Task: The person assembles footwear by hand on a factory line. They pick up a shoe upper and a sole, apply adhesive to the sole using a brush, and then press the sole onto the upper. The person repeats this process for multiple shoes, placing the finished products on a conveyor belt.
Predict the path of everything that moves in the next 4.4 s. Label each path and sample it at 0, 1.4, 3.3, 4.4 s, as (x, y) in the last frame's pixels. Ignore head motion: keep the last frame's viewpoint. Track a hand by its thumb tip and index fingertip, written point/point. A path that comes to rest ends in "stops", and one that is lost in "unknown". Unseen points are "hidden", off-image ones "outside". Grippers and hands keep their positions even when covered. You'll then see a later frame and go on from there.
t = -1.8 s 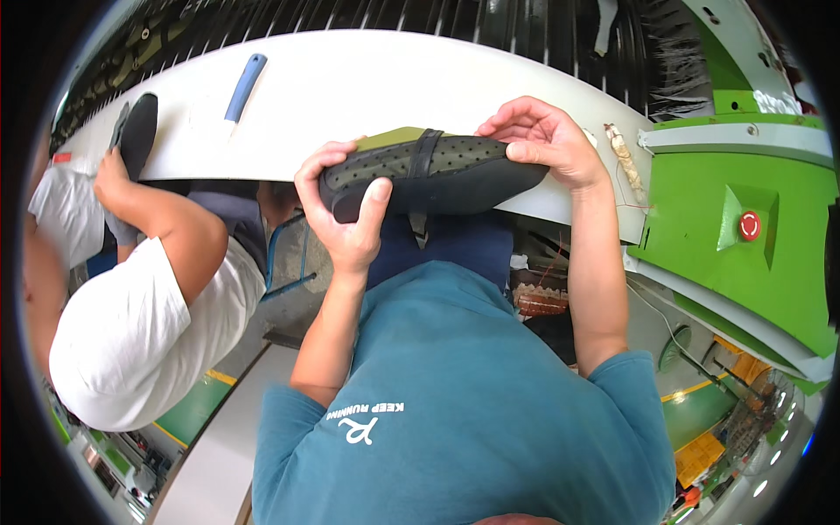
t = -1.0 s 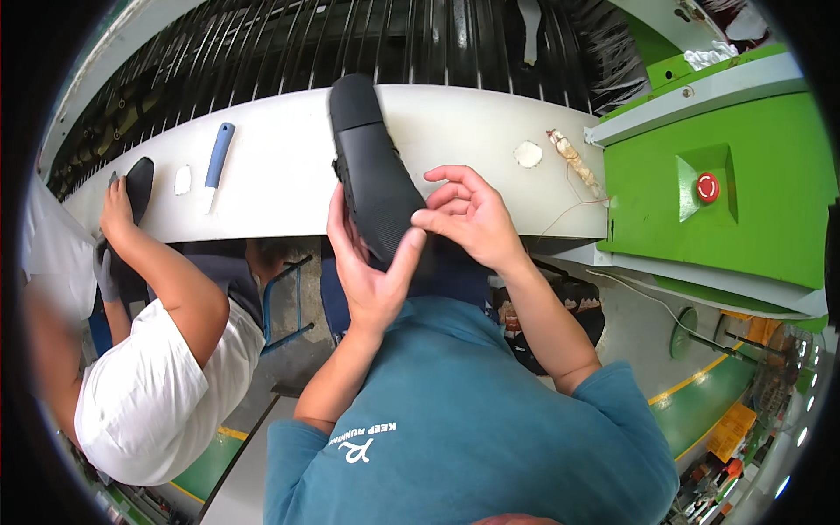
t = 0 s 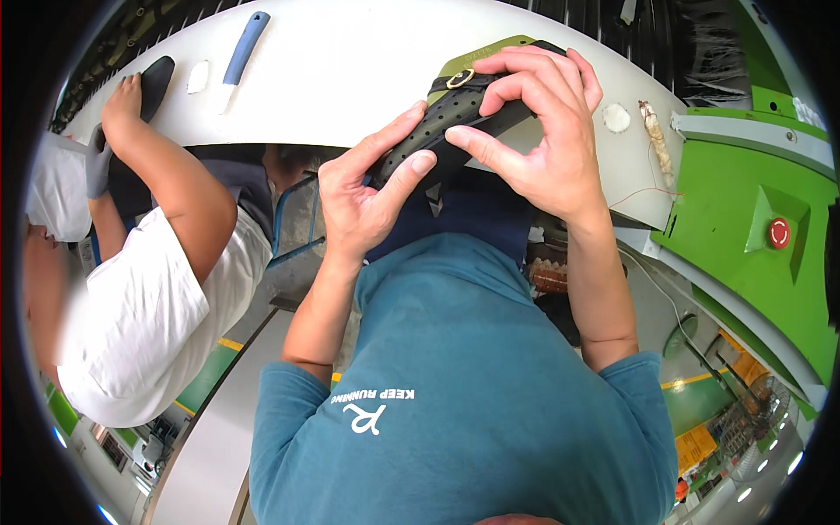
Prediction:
black dotted buckle shoe with attached sole on an olive last: (459, 112) (476, 103) (450, 81) (516, 57)
left hand: (429, 158)/(418, 112) (459, 122)/(434, 100) (362, 36)/(382, 68) (348, 33)/(381, 49)
right hand: (459, 135)/(498, 114) (519, 117)/(538, 101) outside/(514, 9) (592, 28)/(626, 27)

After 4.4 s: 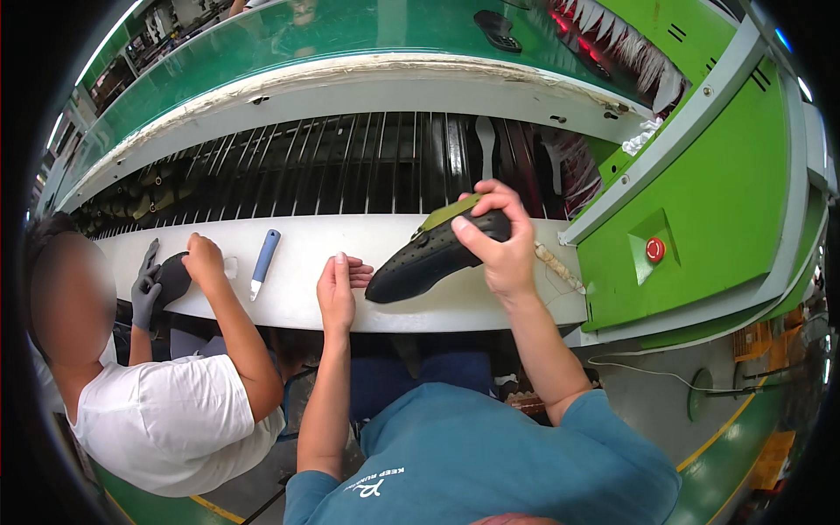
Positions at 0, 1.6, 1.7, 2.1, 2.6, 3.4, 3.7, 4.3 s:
black dotted buckle shoe with attached sole on an olive last: (436, 252) (312, 35) (312, 35) (312, 35) (312, 35) (312, 35) hidden hidden
black dotted shoe upper with grey underside on a last: (549, 164) (549, 164) (549, 164) (549, 164) (546, 157) (403, 235) (393, 275) hidden
black rubber sole: hidden hidden hidden hidden hidden (572, 55) (310, 195) (357, 265)
left hand: (337, 253)/(357, 263) (434, 238)/(430, 238) (450, 232)/(445, 231) (556, 209)/(562, 186) (537, 182)/(536, 166) (423, 311)/(424, 301) (325, 220)/(387, 185) (324, 227)/(406, 218)
right hand: (458, 224)/(476, 212) (572, 54)/(573, 49) (567, 51)/(567, 47) (567, 47)/(561, 41) (565, 47)/(555, 40) (554, 59)/(554, 41) (467, 283)/(468, 271) (421, 336)/(442, 298)

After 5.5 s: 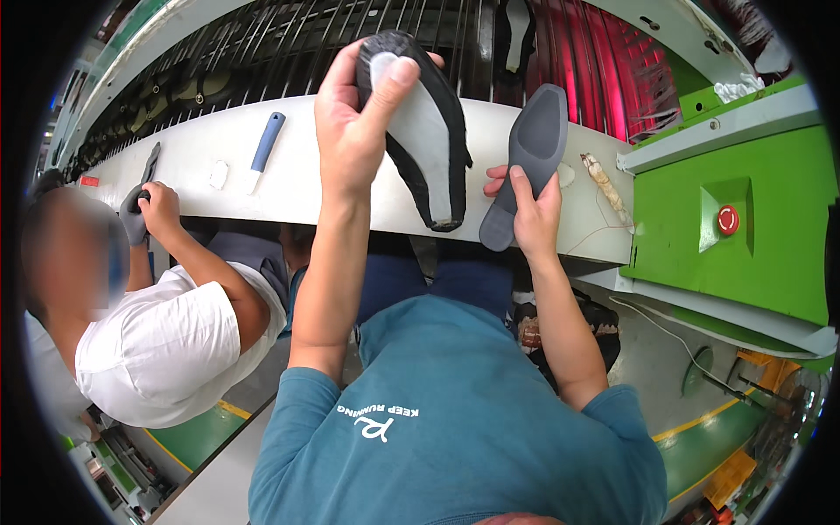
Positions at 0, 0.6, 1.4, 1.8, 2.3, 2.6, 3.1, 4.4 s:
black dotted shoe upper with grey underside on a last: (423, 138) (438, 152) (461, 153) (458, 156) (488, 147) (485, 141) (494, 133) (456, 123)
black rubber sole: (528, 164) (514, 156) (472, 201) stops
tape-wrapped pointed tool with red wire: (606, 189) (606, 189) (602, 177) (623, 167) (677, 170) (574, 99) (549, 85) (478, 34)
left hand: (415, 64)/(408, 46) (457, 115)/(455, 72) (496, 135)/(492, 92) (486, 137)/(479, 95) (517, 139)/(511, 93) (516, 140)/(508, 93) (518, 131)/(514, 91) (476, 108)/(465, 70)
right hand: (517, 166)/(516, 159) (510, 168)/(512, 163) (586, 162)/(609, 143) (611, 153)/(620, 152) unknown

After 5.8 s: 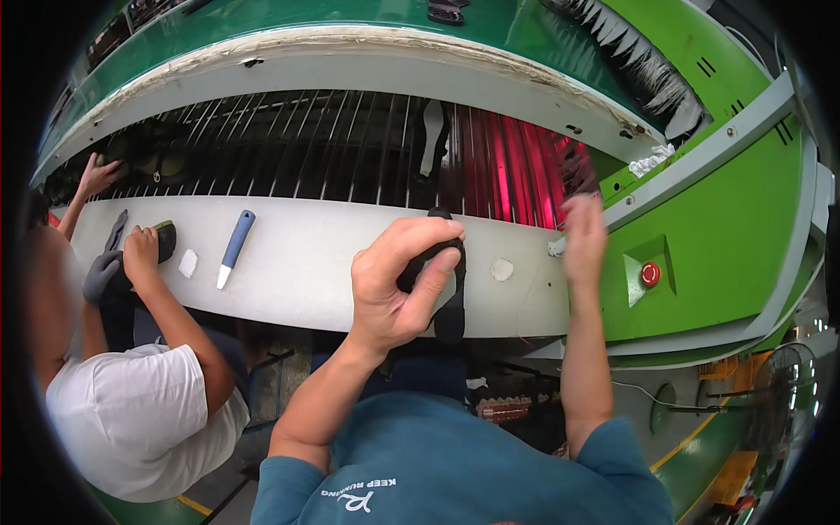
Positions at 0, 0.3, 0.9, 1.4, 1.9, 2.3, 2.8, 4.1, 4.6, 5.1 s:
black dotted shoe upper with grey underside on a last: (430, 266) (418, 273) (424, 277) (412, 284) (416, 288) (415, 291) (412, 288) (407, 263) stops
black rubber sole: (450, 299) (450, 299) (454, 268) (449, 275) (448, 270) (451, 274) (553, 282) (451, 330) (457, 328) (461, 333)
tape-wrapped pointed tool with red wire: hidden (541, 265) (545, 283) stops
left hand: (446, 252)/(452, 226) (433, 250)/(434, 223) (431, 256)/(425, 223) (427, 264)/(420, 225) (427, 271)/(428, 242) (429, 268)/(430, 239) (433, 268)/(426, 237) (421, 288)/(423, 227) (421, 279)/(427, 229) (419, 277)/(428, 233)
right hand: (578, 205)/(568, 207) (526, 257)/(542, 243) (428, 259)/(455, 218) (423, 250)/(448, 219) (429, 247)/(449, 223) (440, 239)/(450, 223) (502, 239)/(503, 229) (437, 304)/(442, 315) stops

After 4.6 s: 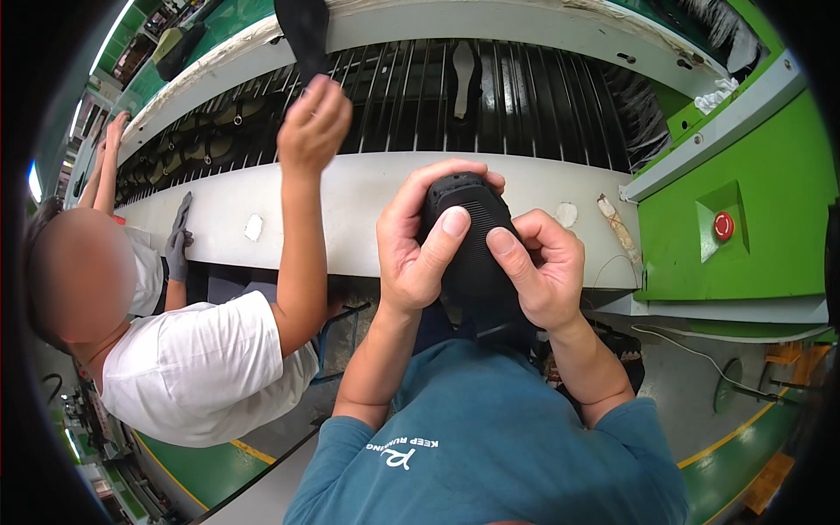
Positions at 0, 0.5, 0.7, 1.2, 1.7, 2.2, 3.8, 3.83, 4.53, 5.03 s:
black dotted shoe upper with grey underside on a last: (457, 197) (458, 196) (460, 196) (464, 201) (461, 211) (452, 212) (456, 226) (456, 225) (466, 229) (459, 187)
black rubber sole: (478, 256) (477, 260) (476, 259) (478, 265) (475, 273) (471, 271) (492, 260) (494, 262) (499, 232) (486, 189)
left hand: (465, 214)/(475, 166) (465, 212)/(476, 170) (466, 211)/(477, 171) (467, 212)/(479, 175) (482, 218)/(483, 182) (472, 209)/(476, 186) (485, 201)/(499, 188) (483, 200)/(498, 187) (448, 156)/(468, 108) (409, 143)/(465, 142)
right hand: (492, 237)/(497, 251) (492, 238)/(498, 252) (491, 239)/(497, 253) (490, 243)/(496, 255) (487, 247)/(497, 259) (484, 244)/(492, 250) (511, 240)/(518, 241) (510, 239)/(516, 241) (514, 223)/(517, 229) (464, 151)/(490, 154)

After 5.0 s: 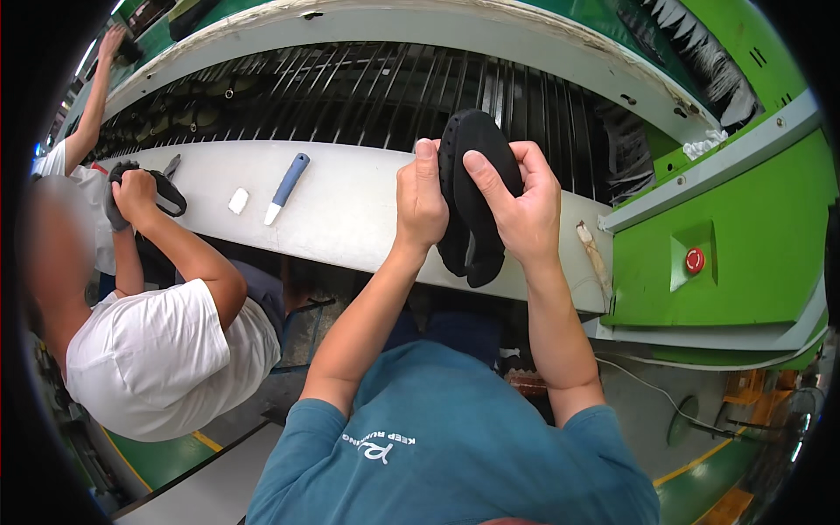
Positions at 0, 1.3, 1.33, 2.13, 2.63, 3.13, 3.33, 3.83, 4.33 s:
black dotted shoe upper with grey underside on a last: (457, 190) (460, 214) (456, 218) (396, 242) (408, 252) (437, 257) (455, 257) (449, 245) (400, 225)
black rubber sole: (482, 197) (477, 239) (473, 244) (403, 267) (415, 276) (458, 276) (471, 276) (459, 260) (405, 237)
left hand: (419, 141)/(468, 151) (454, 218)/(464, 187) (451, 221)/(462, 188) (376, 253)/(379, 217) (411, 258)/(406, 229) (460, 250)/(469, 229) (471, 249)/(483, 227) (478, 262)/(475, 217) (318, 207)/(356, 196)
right hand: (470, 157)/(490, 165) (450, 243)/(482, 230) (445, 247)/(477, 231) (406, 262)/(430, 252) (426, 263)/(459, 269) (474, 262)/(497, 264) (486, 257)/(506, 260) (483, 249)/(501, 252) (461, 265)/(458, 230)

